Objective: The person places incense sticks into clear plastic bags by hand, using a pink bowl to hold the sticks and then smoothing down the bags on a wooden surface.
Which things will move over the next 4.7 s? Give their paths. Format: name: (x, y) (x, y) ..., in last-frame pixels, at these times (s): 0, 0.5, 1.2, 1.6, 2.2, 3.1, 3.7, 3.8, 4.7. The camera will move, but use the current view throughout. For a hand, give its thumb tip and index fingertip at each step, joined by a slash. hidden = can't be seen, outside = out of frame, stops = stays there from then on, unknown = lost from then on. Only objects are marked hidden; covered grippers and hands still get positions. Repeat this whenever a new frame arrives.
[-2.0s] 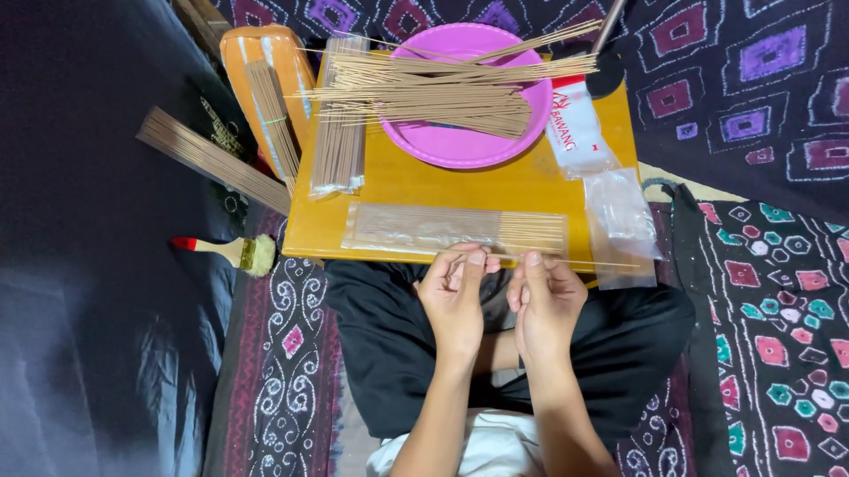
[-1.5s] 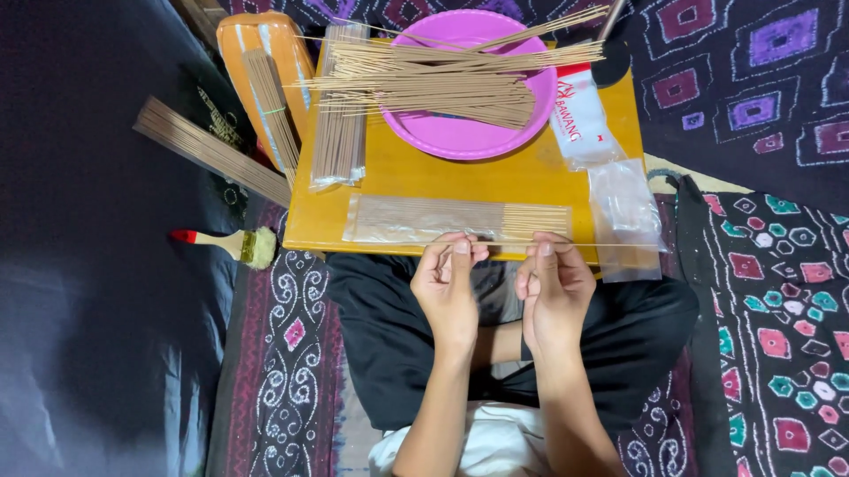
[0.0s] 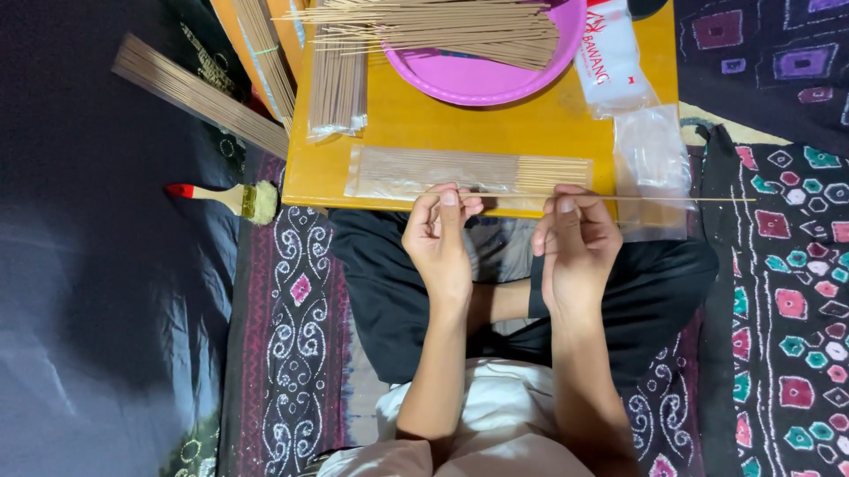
single incense stick: (568, 197) (581, 200) (568, 201) (524, 199) (501, 197) (439, 196) (413, 203) (413, 188) (504, 198)
left hand: (449, 194)/(457, 188) (462, 196)/(470, 190) (453, 195)/(456, 187) (451, 195)/(456, 188) (464, 197)/(468, 189) (495, 204)/(496, 196) (500, 207)/(500, 198) (500, 205)/(500, 198) (477, 200)/(480, 193)
right hand: (572, 198)/(564, 190) (574, 197)/(561, 197) (570, 198)/(556, 198) (568, 199)/(549, 198) (585, 196)/(564, 194) (561, 204)/(542, 206) (567, 202)/(547, 201) (569, 202)/(549, 201) (585, 196)/(570, 197)

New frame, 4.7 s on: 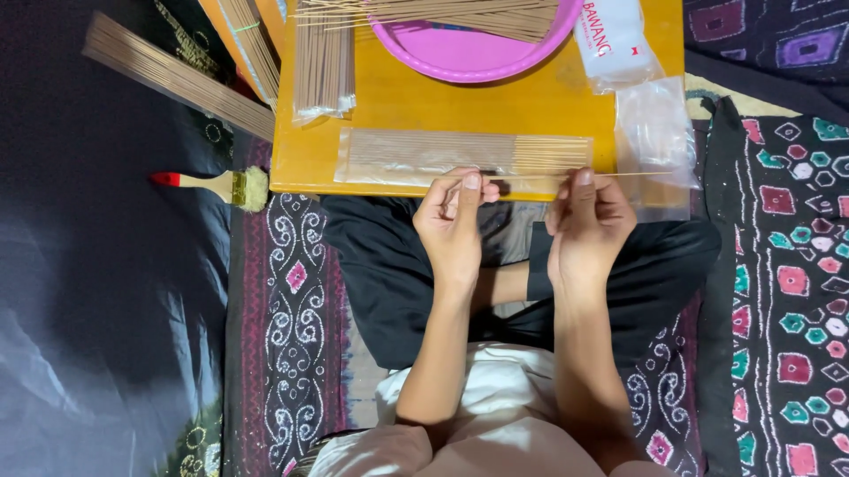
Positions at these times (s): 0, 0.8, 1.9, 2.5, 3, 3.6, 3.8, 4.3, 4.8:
single incense stick: (501, 176) (568, 174) (768, 239) (759, 238) (709, 210) (649, 206) (644, 206) (632, 204) (654, 198)
left hand: (474, 179)/(477, 171) (463, 176)/(469, 171) (490, 181)/(491, 169) (484, 183)/(484, 172) (488, 195)/(484, 176) (478, 220)/(487, 181) (480, 220)/(489, 182) (477, 217)/(487, 181) (471, 208)/(486, 182)
right hand: (587, 174)/(572, 174) (578, 174)/(568, 170) (809, 245)/(786, 244) (790, 240)/(771, 240) (715, 205)/(699, 206) (678, 204)/(667, 208) (674, 204)/(661, 210) (666, 199)/(649, 206) (711, 193)/(690, 198)

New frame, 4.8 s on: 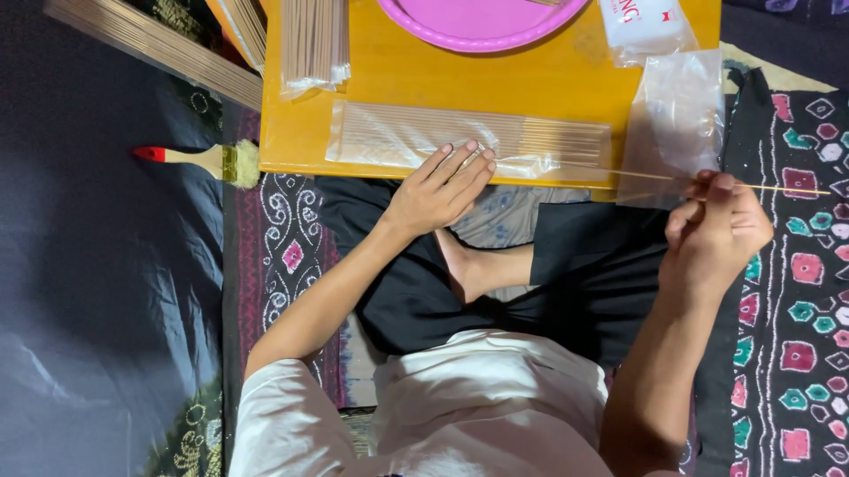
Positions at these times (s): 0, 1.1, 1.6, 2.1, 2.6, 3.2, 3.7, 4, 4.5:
single incense stick: (670, 179) (616, 172) (572, 168) (535, 155) (500, 152) (486, 155) (482, 157) (472, 155) (460, 160)
clear plastic sleeve of incense sticks: (468, 140) (466, 140) (448, 136) (420, 134) (408, 138) stops
left hand: (475, 187)/(492, 160) (478, 188)/(487, 159) (458, 181)/(467, 155) (438, 174)/(441, 151) (431, 176)/(437, 153) (429, 174)/(437, 155) stops
right hand: (732, 176)/(708, 180) (713, 171)/(689, 176) (664, 170)/(646, 173) (654, 152)/(624, 158) (615, 146)/(586, 151) (624, 160)/(599, 162) (614, 162)/(593, 163) (604, 159)/(582, 160) (596, 163)/(571, 164)

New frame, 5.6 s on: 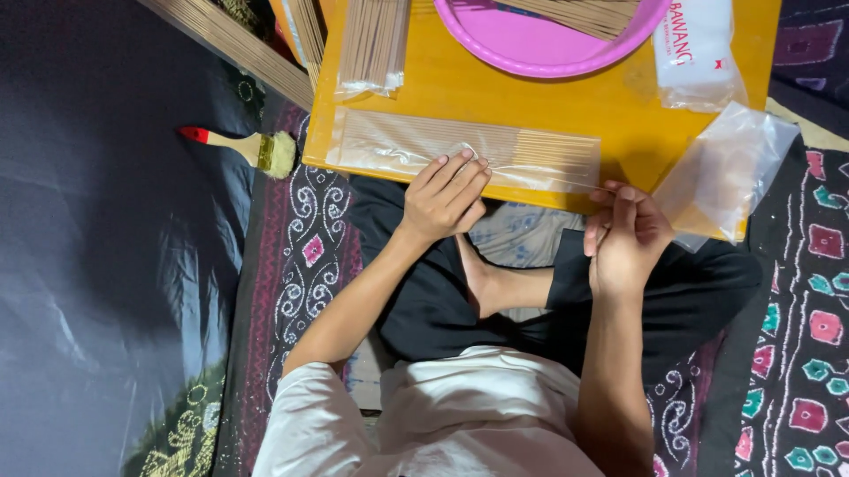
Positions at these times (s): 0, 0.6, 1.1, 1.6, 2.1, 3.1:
single incense stick: (494, 175) (492, 174) (483, 171) (480, 170) (472, 172) (467, 171)
right hand: (635, 192)/(613, 189) (628, 191)/(613, 188) (612, 189)/(600, 184) (609, 190)/(600, 186) (601, 189)/(592, 186) (543, 168)/(538, 162)

